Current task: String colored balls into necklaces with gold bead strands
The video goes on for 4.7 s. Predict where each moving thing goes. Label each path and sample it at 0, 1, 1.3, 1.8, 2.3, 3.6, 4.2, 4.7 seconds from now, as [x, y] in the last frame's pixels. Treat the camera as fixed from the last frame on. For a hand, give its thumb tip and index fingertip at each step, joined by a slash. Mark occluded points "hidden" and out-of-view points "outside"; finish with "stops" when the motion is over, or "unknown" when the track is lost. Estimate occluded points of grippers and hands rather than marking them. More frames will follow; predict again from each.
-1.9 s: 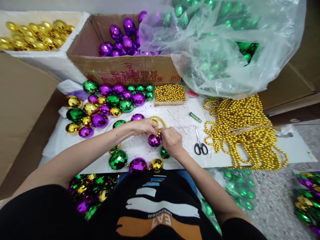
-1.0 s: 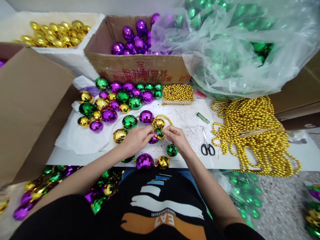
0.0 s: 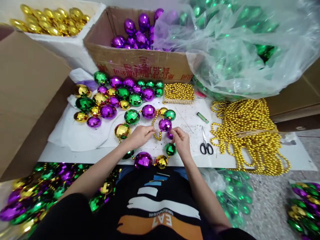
left hand: [154, 132]/[156, 134] [174, 134]/[174, 133] [176, 131]/[171, 133] [169, 126]/[168, 128] [168, 125]/[167, 127] [164, 132]/[167, 123] [165, 133]/[168, 128] [165, 135]/[169, 130]
right hand: [171, 129]/[171, 135] [180, 135]/[179, 140] [187, 125]/[184, 119] [167, 131]/[170, 126] [168, 130]/[165, 131] [168, 132]/[168, 135] [169, 133]/[165, 132] [168, 133]/[166, 136]

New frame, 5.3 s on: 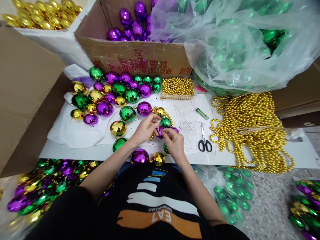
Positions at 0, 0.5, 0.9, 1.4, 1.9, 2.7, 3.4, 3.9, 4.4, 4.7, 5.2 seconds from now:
left hand: [159, 124]/[161, 120] [161, 127]/[164, 122] [159, 130]/[162, 126] [157, 121]/[158, 121] [166, 128]/[161, 130] [155, 123]/[157, 119] [164, 134]/[167, 135] [164, 133]/[164, 133] [163, 131]/[164, 132] [163, 132]/[164, 132] [168, 133]/[164, 128]
right hand: [163, 131]/[160, 133] [160, 132]/[160, 135] [161, 136]/[161, 138] [163, 134]/[164, 136] [163, 133]/[163, 137] [165, 133]/[166, 135] [166, 134]/[167, 136] [166, 134]/[166, 137] [166, 134]/[166, 137] [167, 134]/[167, 137] [171, 135]/[171, 137]

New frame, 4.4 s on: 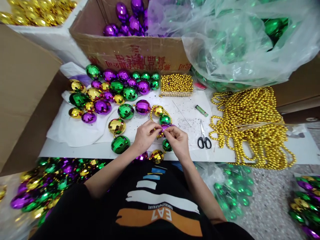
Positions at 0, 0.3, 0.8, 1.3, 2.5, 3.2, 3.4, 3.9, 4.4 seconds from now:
left hand: [161, 129]/[162, 130] [161, 130]/[162, 129] [165, 130]/[162, 126] [164, 129]/[163, 127] [160, 134]/[165, 134] [164, 131]/[164, 135] [161, 130]/[162, 133] [154, 122]/[154, 118] [163, 135]/[162, 136]

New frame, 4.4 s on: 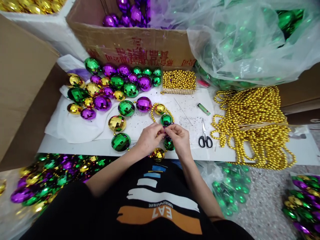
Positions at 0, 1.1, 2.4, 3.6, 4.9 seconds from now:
left hand: [164, 133]/[163, 134] [167, 131]/[163, 132] [173, 124]/[165, 128] [165, 123]/[161, 128] [155, 112]/[150, 117]

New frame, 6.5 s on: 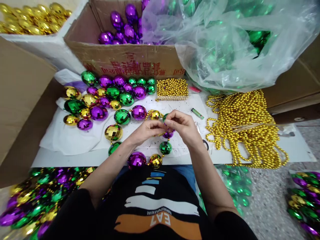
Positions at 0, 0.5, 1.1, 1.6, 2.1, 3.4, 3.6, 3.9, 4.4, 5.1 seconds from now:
left hand: [166, 131]/[167, 130] [165, 127]/[162, 131] [164, 125]/[159, 131] [160, 124]/[156, 130] [160, 126]/[156, 131] [158, 122]/[162, 122] [158, 120]/[160, 121] [159, 121]/[159, 122] [156, 127]/[154, 129] [144, 124]/[141, 129]
right hand: [164, 120]/[167, 123] [164, 109]/[162, 111] [163, 121]/[155, 118] [165, 115]/[165, 116] [160, 120]/[159, 123] [159, 125]/[159, 128] [161, 123]/[160, 126] [161, 122]/[159, 124] [180, 133]/[181, 137] [177, 129]/[179, 133]

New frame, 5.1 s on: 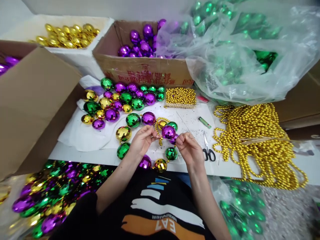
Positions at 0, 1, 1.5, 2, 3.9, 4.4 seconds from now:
necklace of colored balls with gold bead strand: [147, 142] [142, 151] [145, 146] [144, 146] [148, 144] [151, 139]
left hand: [154, 127]/[151, 132] [138, 130]/[140, 133] [150, 128]/[147, 132] [164, 132]/[162, 134] unknown
right hand: [185, 134]/[187, 139] [173, 134]/[177, 138] [180, 134]/[182, 139] [169, 123]/[170, 127] [185, 130]/[183, 133] [177, 133]/[174, 136]

